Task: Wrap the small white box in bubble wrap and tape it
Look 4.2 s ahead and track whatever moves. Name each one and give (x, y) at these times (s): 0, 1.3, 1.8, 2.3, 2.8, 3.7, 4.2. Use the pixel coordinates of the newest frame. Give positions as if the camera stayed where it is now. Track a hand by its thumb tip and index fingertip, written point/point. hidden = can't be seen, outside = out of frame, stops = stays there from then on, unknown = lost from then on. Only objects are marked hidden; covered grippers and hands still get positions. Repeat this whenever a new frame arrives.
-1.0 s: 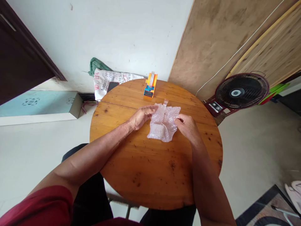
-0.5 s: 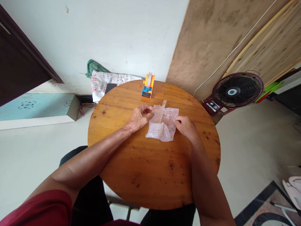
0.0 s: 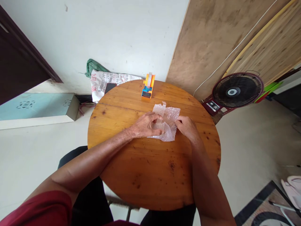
left hand: (162, 132)/(162, 122) (147, 119)/(153, 115) (143, 116)/(145, 116) (152, 118)/(157, 112) (149, 116)/(155, 109) (152, 116)/(156, 114) (157, 126)/(159, 118)
right hand: (177, 122)/(179, 126) (179, 121)/(179, 126) (180, 122)/(179, 126) (173, 114)/(172, 110) (178, 113)/(177, 118) stops

